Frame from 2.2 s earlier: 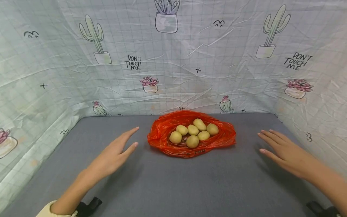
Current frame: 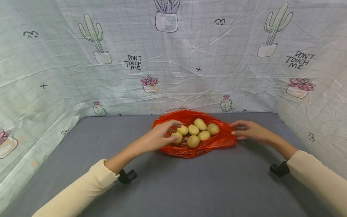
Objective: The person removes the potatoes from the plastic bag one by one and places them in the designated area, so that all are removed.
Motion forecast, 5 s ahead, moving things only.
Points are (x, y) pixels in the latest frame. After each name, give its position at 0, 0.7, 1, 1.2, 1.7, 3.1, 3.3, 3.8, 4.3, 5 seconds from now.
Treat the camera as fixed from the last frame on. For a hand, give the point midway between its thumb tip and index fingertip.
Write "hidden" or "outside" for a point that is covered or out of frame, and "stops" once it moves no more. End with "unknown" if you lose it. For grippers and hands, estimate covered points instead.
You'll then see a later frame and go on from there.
small yellow potato: (193, 142) (193, 142) (193, 142) (193, 142) (193, 142) (193, 143) (193, 143) (193, 141) (187, 142) (174, 144)
left hand: (180, 132) (188, 132) (188, 134) (188, 134) (191, 136) (196, 143) (198, 144) (198, 145) (193, 146) (180, 147)

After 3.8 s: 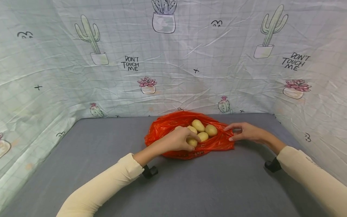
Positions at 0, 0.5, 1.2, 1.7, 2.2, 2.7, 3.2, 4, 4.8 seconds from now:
small yellow potato: (191, 142) (185, 143) (172, 145) (162, 142) (156, 139) (148, 137) (144, 135) (136, 132) (128, 130)
left hand: (196, 146) (191, 147) (178, 148) (168, 144) (161, 141) (154, 138) (149, 136) (142, 133) (132, 131)

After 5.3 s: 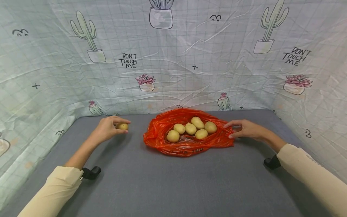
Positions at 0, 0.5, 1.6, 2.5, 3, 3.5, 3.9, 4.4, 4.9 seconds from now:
small yellow potato: (123, 127) (119, 126) (112, 126) stops
left hand: (127, 127) (123, 127) (116, 127) (116, 124) (115, 121) (125, 117) (136, 119) (150, 124) (159, 128)

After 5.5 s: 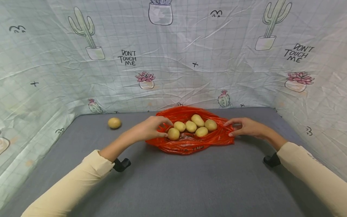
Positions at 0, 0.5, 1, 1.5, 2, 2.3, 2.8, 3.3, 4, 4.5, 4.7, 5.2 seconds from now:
small yellow potato: (173, 134) (173, 134) (174, 135) (173, 136) (173, 136) (173, 135) (174, 129) (174, 124) (171, 122) (166, 124) (164, 126) (158, 126)
left hand: (169, 132) (175, 135) (176, 135) (173, 136) (174, 139) (174, 138) (176, 134) (177, 129) (175, 126) (169, 128) (168, 130) (162, 129)

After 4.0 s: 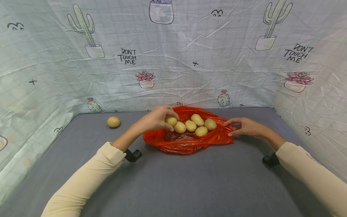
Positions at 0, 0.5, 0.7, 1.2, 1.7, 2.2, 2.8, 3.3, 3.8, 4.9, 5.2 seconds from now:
small yellow potato: (171, 122) (166, 123) (164, 125) (158, 126) (154, 124) (149, 123) (141, 117) (134, 115) (130, 116) stops
left hand: (175, 126) (170, 127) (168, 129) (162, 128) (157, 127) (152, 126) (145, 118) (138, 116) (133, 116) (131, 118) (132, 119)

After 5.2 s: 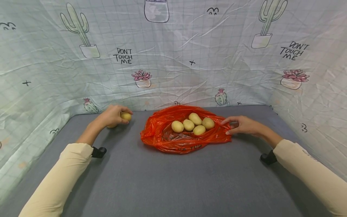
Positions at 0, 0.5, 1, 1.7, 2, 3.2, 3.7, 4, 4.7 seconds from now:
left hand: (129, 119) (129, 120) (127, 121) (127, 125) (128, 125) (135, 118) (148, 118) (156, 121) (168, 122)

